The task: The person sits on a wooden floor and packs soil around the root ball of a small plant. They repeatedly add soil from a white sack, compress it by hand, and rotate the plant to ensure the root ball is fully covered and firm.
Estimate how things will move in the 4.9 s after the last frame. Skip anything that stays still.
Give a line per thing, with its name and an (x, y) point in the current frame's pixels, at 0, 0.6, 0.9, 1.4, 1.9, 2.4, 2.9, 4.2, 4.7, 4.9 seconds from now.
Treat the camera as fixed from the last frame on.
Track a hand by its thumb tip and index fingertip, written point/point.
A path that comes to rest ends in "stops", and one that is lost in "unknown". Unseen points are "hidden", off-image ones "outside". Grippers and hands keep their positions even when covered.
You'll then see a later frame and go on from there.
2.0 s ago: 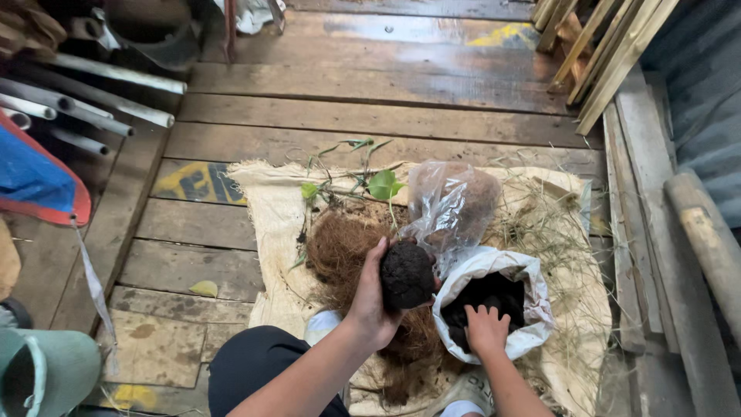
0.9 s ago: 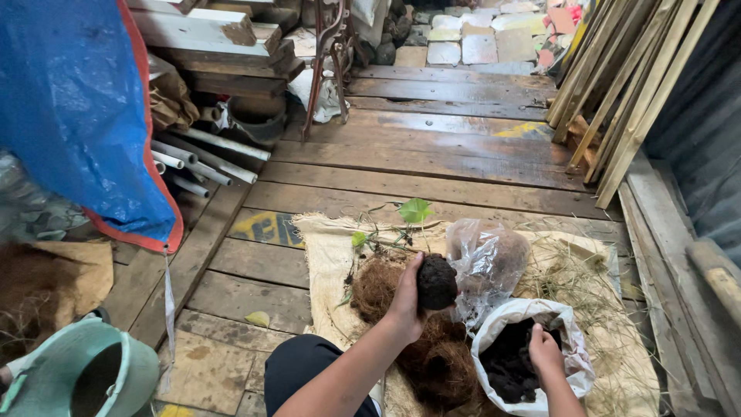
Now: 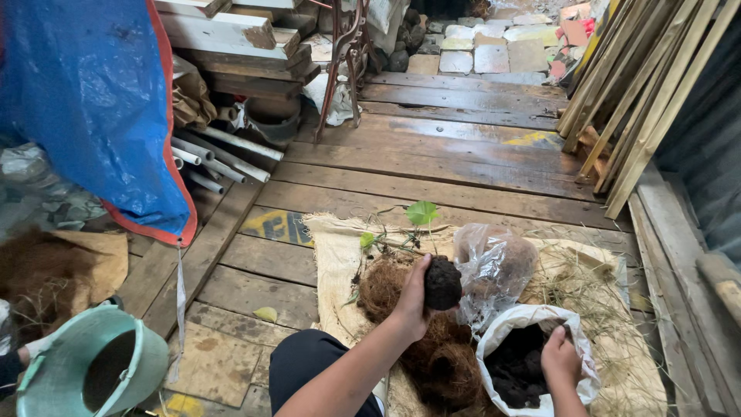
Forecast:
small plant with dark soil root ball: (441, 284) (443, 286) (442, 286) (445, 289) (446, 292) (449, 295) stops
clump of dark soil: hidden hidden hidden (550, 320) (543, 329) (543, 331) (544, 335) (548, 337) (553, 333) (555, 336)
left hand: (425, 258)/(438, 267) (429, 259)/(441, 266) (430, 260)/(443, 267) (435, 264)/(442, 266) (436, 266)/(443, 269) (439, 268)/(444, 272) stops
right hand: (558, 321)/(554, 336) (538, 315)/(540, 323) (540, 314)/(543, 325) (562, 303)/(551, 312) (552, 308)/(548, 311) (548, 311)/(543, 317) (532, 327)/(544, 321) (532, 330)/(541, 325) (542, 328)/(561, 331) (546, 329)/(557, 331)

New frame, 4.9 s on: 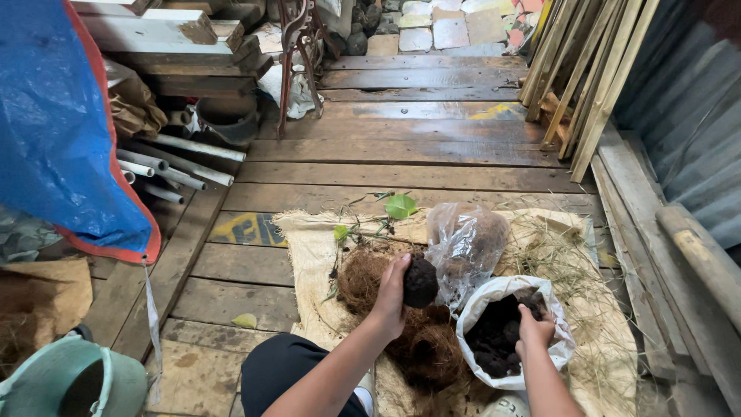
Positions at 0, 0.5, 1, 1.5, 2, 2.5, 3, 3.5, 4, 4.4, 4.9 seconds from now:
small plant with dark soil root ball: (418, 283) (417, 274) (428, 267) (427, 279) (442, 277) (445, 300) (430, 288) (426, 286) (435, 288) (430, 291) (442, 311)
clump of dark soil: (530, 302) (531, 303) (525, 308) (525, 307) (505, 289) (488, 268) (452, 274) hidden hidden hidden hidden
left hand: (406, 255)/(414, 253) (396, 251)/(406, 242) (411, 251)/(421, 245) (400, 248)/(444, 259) (428, 256)/(432, 255) (408, 259)/(445, 269) (397, 257)/(422, 262) (425, 267)/(426, 262) (426, 271)/(432, 261) (422, 274)/(430, 264) (444, 297)/(451, 286)
right hand: (520, 297)/(532, 297) (547, 293)/(543, 297) (535, 293)/(529, 299) (511, 299)/(515, 300) (506, 278)/(503, 274) (487, 273)/(488, 245) (444, 291)/(456, 266) (422, 316)/(434, 274) (447, 307)/(450, 278) (432, 316)/(440, 284) (433, 346)/(459, 309)

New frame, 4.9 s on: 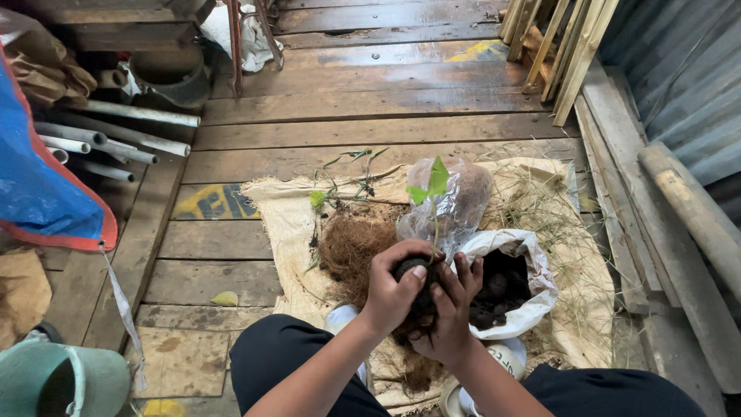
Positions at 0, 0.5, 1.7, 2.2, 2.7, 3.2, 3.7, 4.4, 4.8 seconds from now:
small plant with dark soil root ball: (419, 285) (417, 286) (417, 274) (434, 300) (446, 292) (443, 290) (445, 299) (458, 298) (455, 305)
left hand: (421, 271)/(428, 257) (412, 267)/(422, 257) (377, 242)/(405, 231) (400, 248)/(426, 247) (441, 295)/(431, 261) (439, 297)/(429, 265) (444, 302)/(435, 275) (444, 299)/(447, 275) (448, 305)/(445, 279)
right hand: (412, 322)/(437, 283) (418, 312)/(428, 274) (452, 288)/(441, 246) (462, 290)/(445, 268) (476, 298)/(457, 269) (457, 300)/(454, 276) (460, 303)/(450, 284) (469, 301)/(465, 282) (473, 303)/(464, 285)

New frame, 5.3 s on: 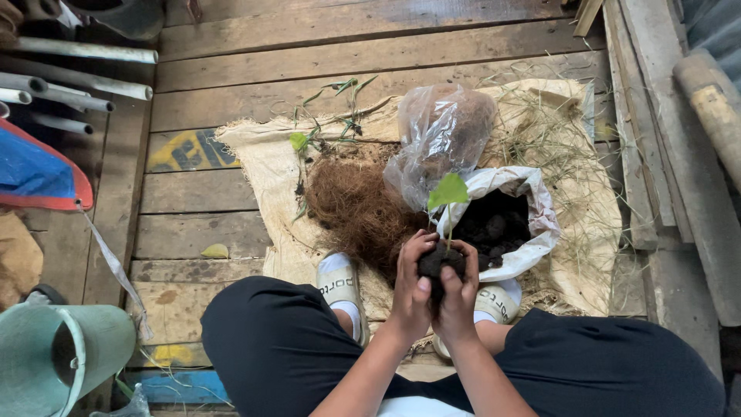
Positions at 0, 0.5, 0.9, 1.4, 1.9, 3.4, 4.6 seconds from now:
small plant with dark soil root ball: (440, 266) (439, 272) (442, 273) (448, 273) (443, 274) (410, 260) (416, 253)
left hand: (425, 278)/(431, 244) (433, 282)/(434, 257) (428, 283)/(439, 258) (425, 271)/(436, 249) (411, 270)/(432, 244) (380, 247)/(404, 233) (407, 263)/(400, 226)
right hand: (448, 268)/(448, 246) (462, 261)/(449, 246) (462, 261)/(452, 246) (436, 281)/(456, 249) (433, 282)/(452, 249) (446, 249)/(436, 214) (447, 261)/(431, 231)

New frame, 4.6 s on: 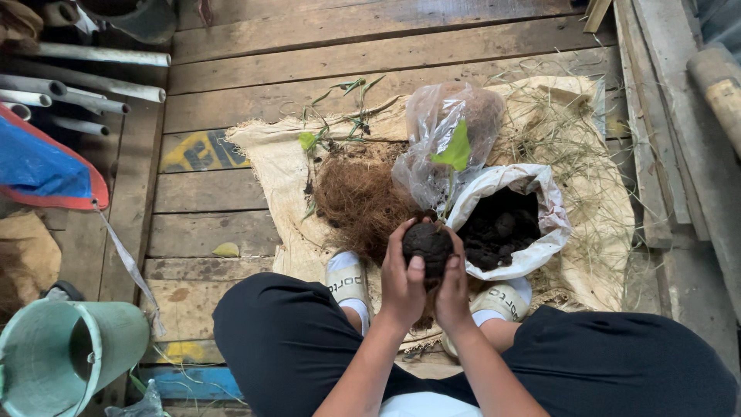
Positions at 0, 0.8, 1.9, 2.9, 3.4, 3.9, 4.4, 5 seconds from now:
small plant with dark soil root ball: (427, 249) (440, 251) (435, 244) (453, 260) (407, 247) (390, 207) (432, 133) (407, 95)
left hand: (419, 257)/(411, 223) (439, 266)/(427, 225) (412, 260)/(424, 213) (448, 267)/(445, 230) (396, 261)/(390, 220) (371, 218)/(361, 170) (432, 147)/(430, 78) (370, 126)/(373, 51)
right hand: (458, 257)/(441, 228) (474, 255)/(447, 227) (465, 258)/(444, 218) (496, 241)/(466, 213) (466, 219)/(424, 172) (439, 170)/(398, 132) (538, 44)/(473, 9) (460, 147)/(462, 69)

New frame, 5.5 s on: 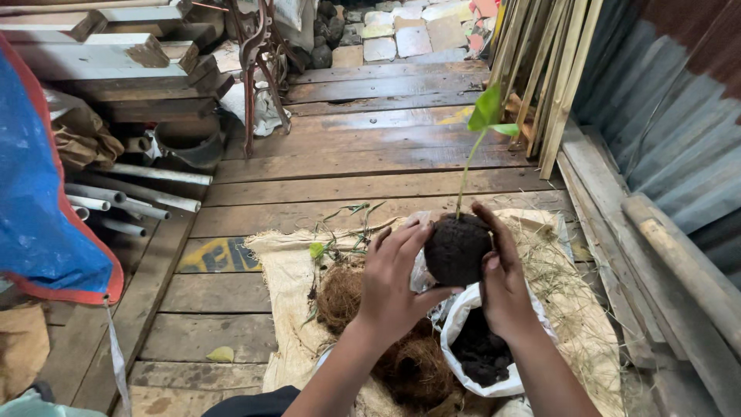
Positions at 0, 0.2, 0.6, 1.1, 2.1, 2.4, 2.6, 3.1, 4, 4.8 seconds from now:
small plant with dark soil root ball: (457, 249) (457, 259) (460, 275) (461, 281) (468, 276) (467, 280) (470, 274) (447, 251) (438, 251) (433, 256)
left hand: (463, 292)/(425, 225) (452, 298)/(438, 249) (455, 310)/(443, 274) (459, 309)/(438, 243) (460, 312)/(462, 254) (465, 314)/(462, 258) (465, 309)/(460, 253) (456, 288)/(416, 226) (449, 296)/(427, 256) (449, 296)/(423, 245)
right hand: (492, 253)/(481, 207) (512, 253)/(465, 224) (511, 249)/(465, 241) (518, 274)/(471, 249) (526, 260)/(481, 250) (521, 248)/(475, 251) (524, 248)/(480, 239) (474, 264)/(467, 216) (477, 252)/(450, 221) (467, 258)/(442, 224)

